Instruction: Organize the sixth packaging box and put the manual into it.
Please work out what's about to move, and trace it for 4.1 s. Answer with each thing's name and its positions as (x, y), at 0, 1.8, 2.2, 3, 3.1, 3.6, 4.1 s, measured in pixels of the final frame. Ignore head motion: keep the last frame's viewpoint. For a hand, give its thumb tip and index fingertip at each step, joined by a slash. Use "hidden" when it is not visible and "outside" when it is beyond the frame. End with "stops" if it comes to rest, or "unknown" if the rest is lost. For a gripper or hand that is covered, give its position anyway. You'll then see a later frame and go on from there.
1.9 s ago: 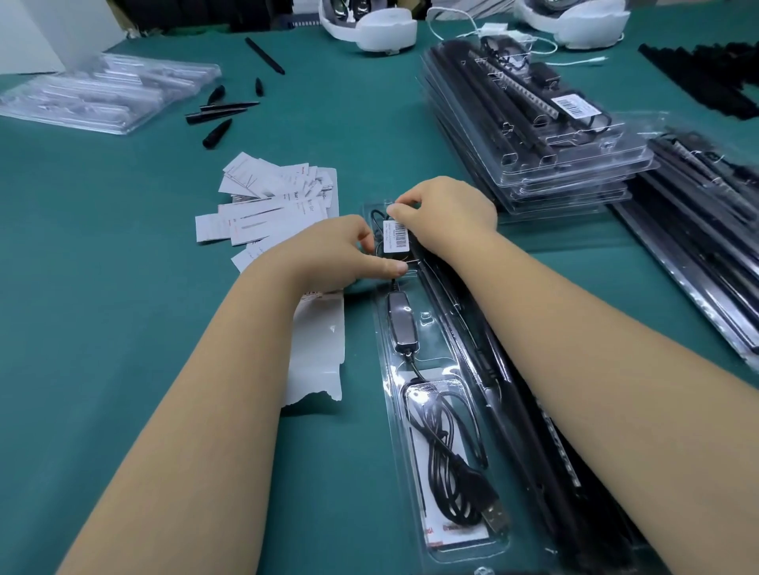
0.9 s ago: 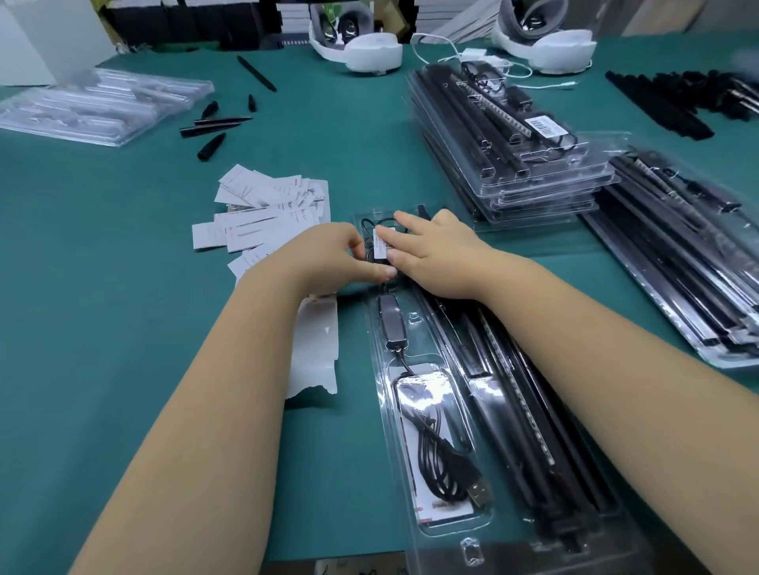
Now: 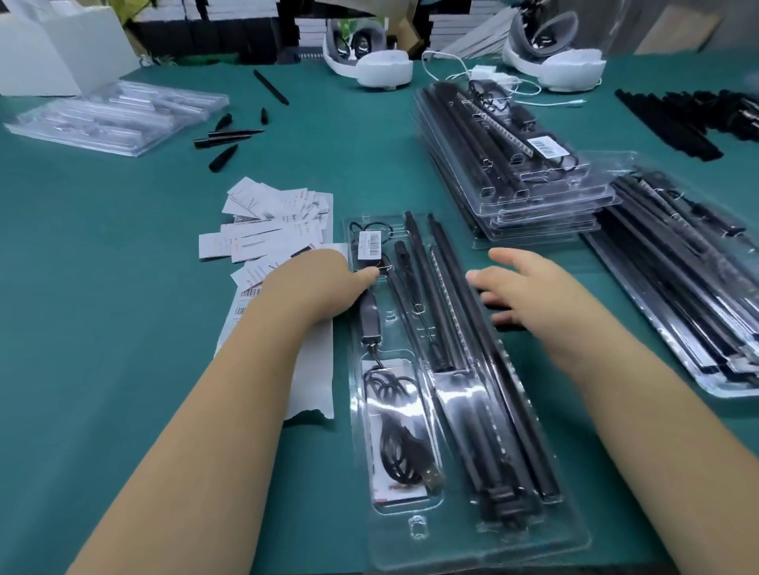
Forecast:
clear blister pack with barcode label: (436, 370) hidden (506, 118) (530, 127) (533, 117) (522, 128) (522, 127)

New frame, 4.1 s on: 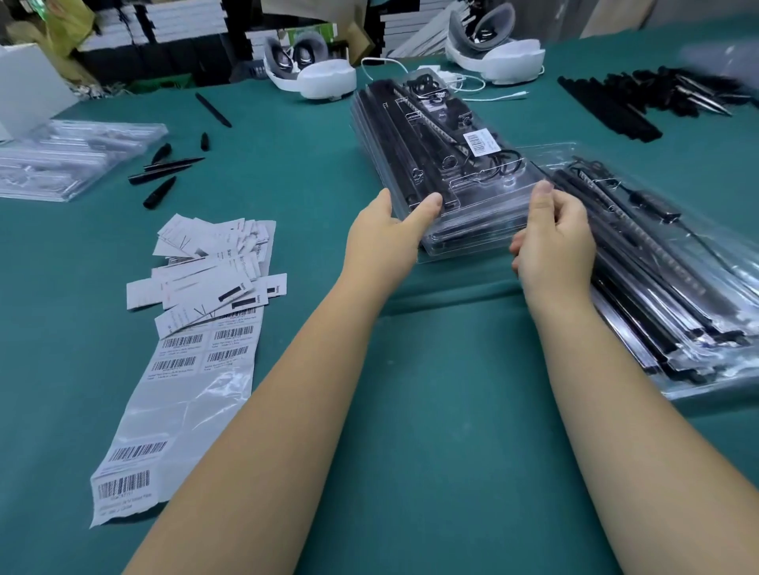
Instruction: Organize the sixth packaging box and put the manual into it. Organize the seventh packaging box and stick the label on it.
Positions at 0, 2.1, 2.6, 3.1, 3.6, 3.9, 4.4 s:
clear blister pack with black light bars: (652, 251) outside (249, 181) (282, 250) (307, 261) (307, 265) (300, 299)
black USB cable: hidden outside (301, 339) (334, 374) (387, 359) (435, 327) (439, 278)
left hand: (435, 187)/(421, 185) (658, 241)/(591, 182) (199, 245)/(214, 218) (248, 273)/(239, 289) (341, 300)/(345, 268) (366, 321)/(363, 279) (340, 403)/(293, 394)

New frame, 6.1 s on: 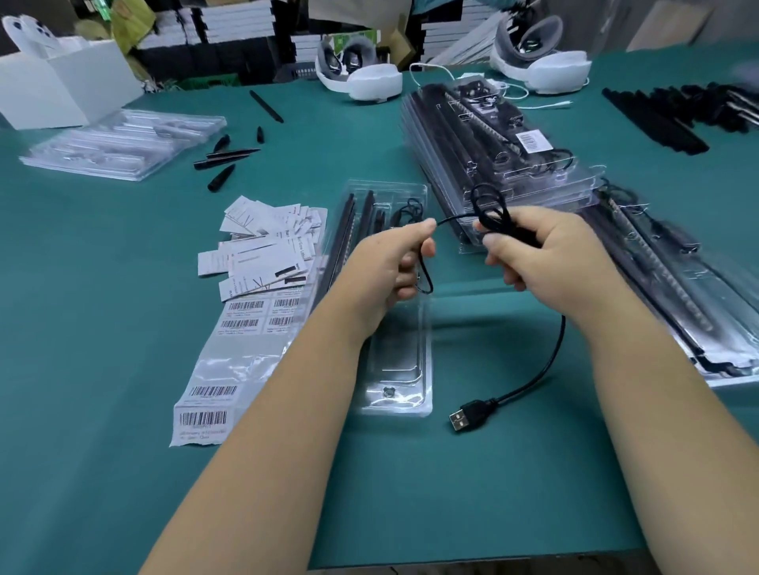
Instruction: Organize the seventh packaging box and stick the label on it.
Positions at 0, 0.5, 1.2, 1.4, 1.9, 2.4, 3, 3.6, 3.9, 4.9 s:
black USB cable: (498, 219) (465, 242) (452, 253) (453, 249) (460, 245) (447, 250) (412, 247) (446, 262) (450, 274) (441, 251)
left hand: (436, 224)/(433, 256) (444, 238)/(457, 252) (458, 236)/(465, 227) (460, 236)/(469, 224) (444, 291)/(444, 285) (460, 276)/(460, 277) (440, 225)/(422, 269) (456, 291)/(455, 276) (464, 294)/(469, 295) (486, 262)/(459, 286)
right hand: (485, 234)/(476, 234) (473, 259)/(463, 256) (448, 272)/(431, 268) (424, 269)/(416, 257) (437, 243)/(440, 252) (431, 235)/(417, 215) (460, 315)/(477, 321) (465, 280)/(452, 270) (469, 258)/(469, 247) (482, 222)/(481, 216)

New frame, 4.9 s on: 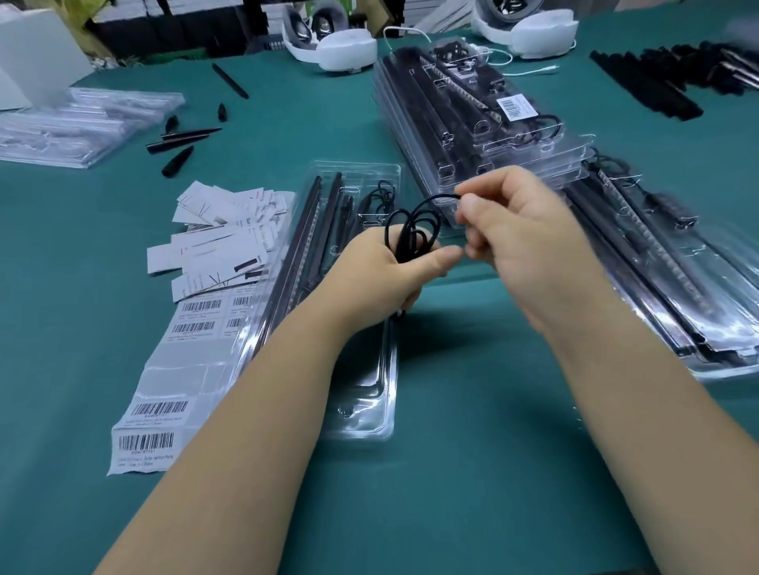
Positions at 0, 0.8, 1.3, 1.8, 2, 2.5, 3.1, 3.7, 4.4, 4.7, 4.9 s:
black USB cable: (413, 237) (429, 229) (448, 293) (435, 288) (432, 281) (431, 267) (411, 269) (385, 297) (381, 306) (390, 302) (386, 298)
left hand: (463, 247)/(434, 276) (435, 264)/(425, 287) (440, 293)/(417, 296) (456, 292)/(416, 260) (423, 342)/(346, 329) (365, 296)/(321, 307) (370, 292)/(337, 322) (367, 293)/(354, 328) (371, 297)/(352, 330) (375, 301)/(336, 322) (377, 296)/(349, 332)
right hand: (458, 201)/(455, 194) (398, 230)/(403, 232) (439, 291)/(462, 300) (433, 285)/(462, 315) (434, 276)/(449, 311) (433, 255)/(427, 290) (420, 266)/(413, 300) (404, 321)/(408, 306) (377, 309)/(385, 262) (384, 305)/(395, 305) (404, 307)/(399, 287)

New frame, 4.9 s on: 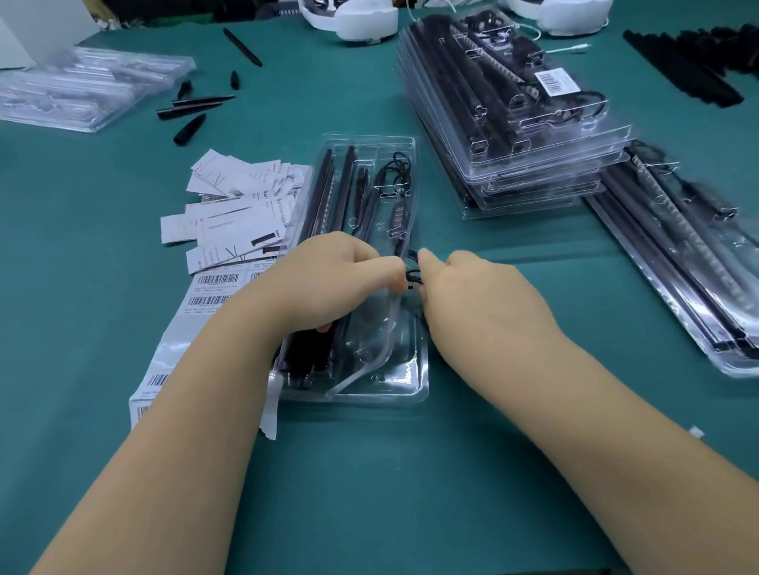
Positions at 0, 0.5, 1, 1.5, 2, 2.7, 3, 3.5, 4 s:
clear blister pack with black light bars: (355, 256) (353, 257) (356, 255) (353, 242) (358, 237) stops
black USB cable: (413, 279) (386, 303) (396, 283) (395, 279) (404, 280) stops
left hand: (407, 276)/(379, 311) (403, 280)/(363, 300) (407, 309)/(367, 304) (381, 336)/(395, 270) (393, 321)/(415, 245) (392, 322)/(411, 241) (393, 321)/(413, 244) (397, 301)/(409, 245) (404, 319)/(410, 266)
right hand: (431, 289)/(426, 267) (394, 310)/(411, 338) (409, 297)/(409, 305) (389, 298)/(406, 242) (398, 304)/(422, 305) (422, 306)/(433, 294) (432, 309)/(434, 293) (420, 317)/(419, 308) (440, 303)/(428, 301)

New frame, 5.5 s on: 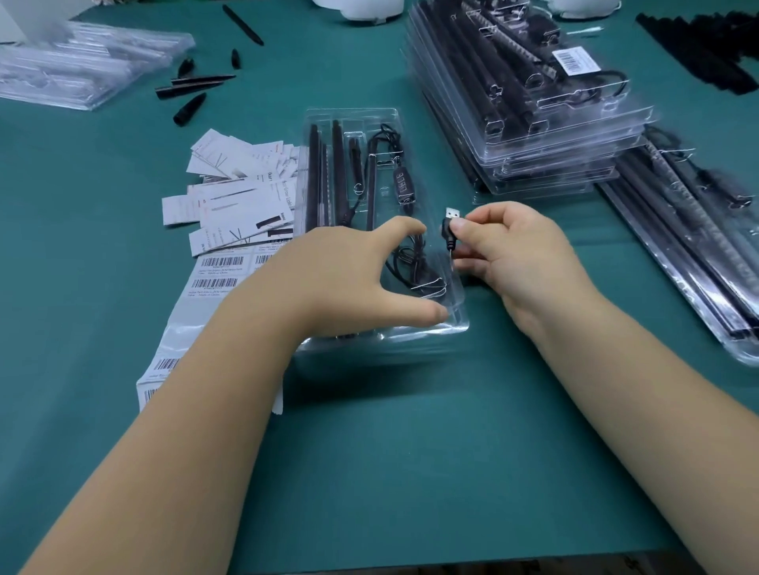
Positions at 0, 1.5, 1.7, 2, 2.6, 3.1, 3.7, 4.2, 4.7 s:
clear blister pack with black light bars: (368, 219) (369, 221) (368, 219) (369, 218) (369, 218) (372, 209) (373, 208) (372, 209) (375, 202)
white folded paper manual: hidden hidden hidden (247, 207) (387, 250) (455, 263) (521, 291) (562, 303) (518, 278)
left hand: (452, 314)/(442, 221) (432, 309)/(433, 225) (411, 240)/(404, 235) (260, 231)/(241, 215) (431, 204)/(364, 265) (476, 343)/(433, 273) (468, 333)/(388, 286) (460, 291)/(418, 302) (463, 268)/(430, 281)
right hand: (450, 219)/(462, 221) (435, 280)/(460, 295) (436, 278)/(445, 269) (436, 280)/(443, 280) (438, 279)/(405, 154) (486, 215)/(453, 224) (484, 261)/(474, 253) (496, 281)/(496, 283) (463, 252)/(469, 256)

